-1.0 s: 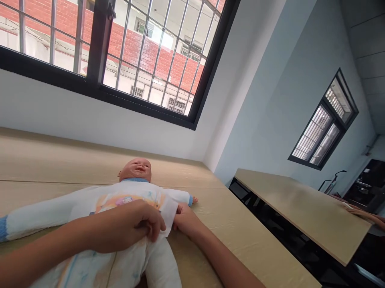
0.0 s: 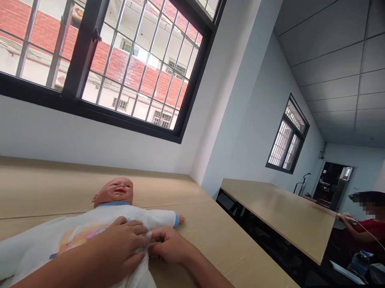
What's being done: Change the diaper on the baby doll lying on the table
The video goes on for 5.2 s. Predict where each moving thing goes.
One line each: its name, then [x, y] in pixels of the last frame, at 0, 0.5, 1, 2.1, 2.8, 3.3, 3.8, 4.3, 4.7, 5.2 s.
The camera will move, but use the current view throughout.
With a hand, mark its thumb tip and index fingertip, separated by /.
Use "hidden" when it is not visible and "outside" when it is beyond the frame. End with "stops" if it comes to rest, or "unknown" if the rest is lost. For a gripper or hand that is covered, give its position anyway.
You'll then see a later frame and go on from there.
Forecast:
white printed diaper: [81, 254] outside outside outside outside outside outside outside outside outside
left hand: [143, 246]/[150, 255] [141, 250]/[141, 261] [139, 251]/[134, 264] [142, 250]/[132, 264] [143, 251]/[132, 264] [145, 251]/[132, 264] [145, 251]/[133, 263] [144, 251]/[132, 264] [145, 250]/[134, 263] [145, 251]/[128, 266]
right hand: [151, 254]/[149, 252] [153, 255]/[148, 252] [149, 251]/[145, 246] [142, 251]/[143, 244] [144, 255]/[141, 248] [144, 253]/[142, 249] stops

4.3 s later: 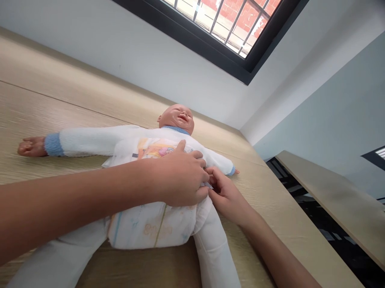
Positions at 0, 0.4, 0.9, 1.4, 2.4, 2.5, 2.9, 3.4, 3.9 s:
white printed diaper: [155, 203] [155, 202] [160, 202] [161, 202] [152, 197] [150, 191] [157, 184] [160, 182] [162, 178]
left hand: [206, 186]/[194, 190] [207, 186]/[194, 190] [208, 187]/[191, 191] [208, 186]/[192, 192] [200, 170]/[196, 176] [192, 154]/[190, 158] [152, 150]/[152, 154] unknown
right hand: [203, 185]/[200, 181] [203, 185]/[199, 180] [204, 186]/[202, 182] [204, 186]/[202, 184] [216, 177]/[212, 174] [218, 175]/[214, 173] [207, 175]/[208, 172] [208, 183]/[207, 175] [209, 175]/[214, 167]

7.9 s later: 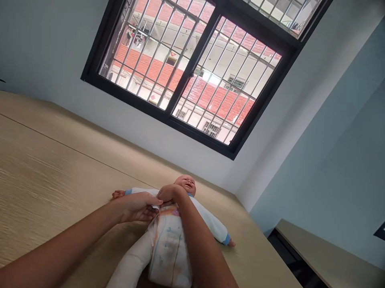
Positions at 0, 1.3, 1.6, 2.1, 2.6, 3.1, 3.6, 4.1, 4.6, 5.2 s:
white printed diaper: [168, 242] [179, 253] [181, 250] [176, 249] [172, 248] [177, 247] [176, 245] [177, 251] [172, 247] [173, 248]
right hand: [148, 191]/[153, 193] [189, 216]/[190, 220] [205, 209]/[205, 217] [201, 226]/[206, 238] [202, 235]/[204, 230] [206, 232]/[210, 237] [201, 231]/[206, 236] unknown

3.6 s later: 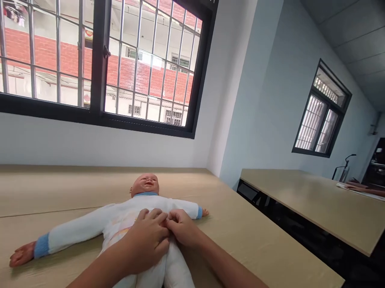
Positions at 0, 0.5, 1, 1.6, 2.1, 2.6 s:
white printed diaper: [137, 256] [135, 264] [135, 261] [137, 260] [134, 262] [134, 262]
left hand: [166, 236]/[166, 246] [166, 237]/[168, 247] [133, 215]/[121, 231] [121, 221]/[109, 239] [115, 236]/[102, 248] [125, 235]/[126, 237]

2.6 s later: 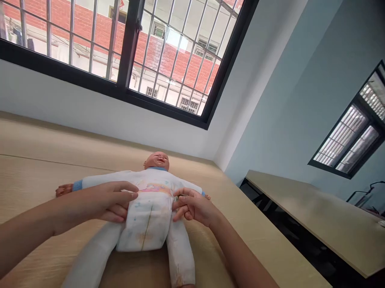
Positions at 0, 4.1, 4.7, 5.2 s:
white printed diaper: [147, 217] [155, 199] [150, 211] [149, 215]
left hand: [144, 194]/[142, 197] [119, 201]/[110, 200] [126, 190]/[125, 192] [142, 184]/[130, 196]
right hand: [179, 198]/[176, 196] [172, 214]/[173, 215] [178, 202]/[179, 207] [175, 190]/[176, 202]

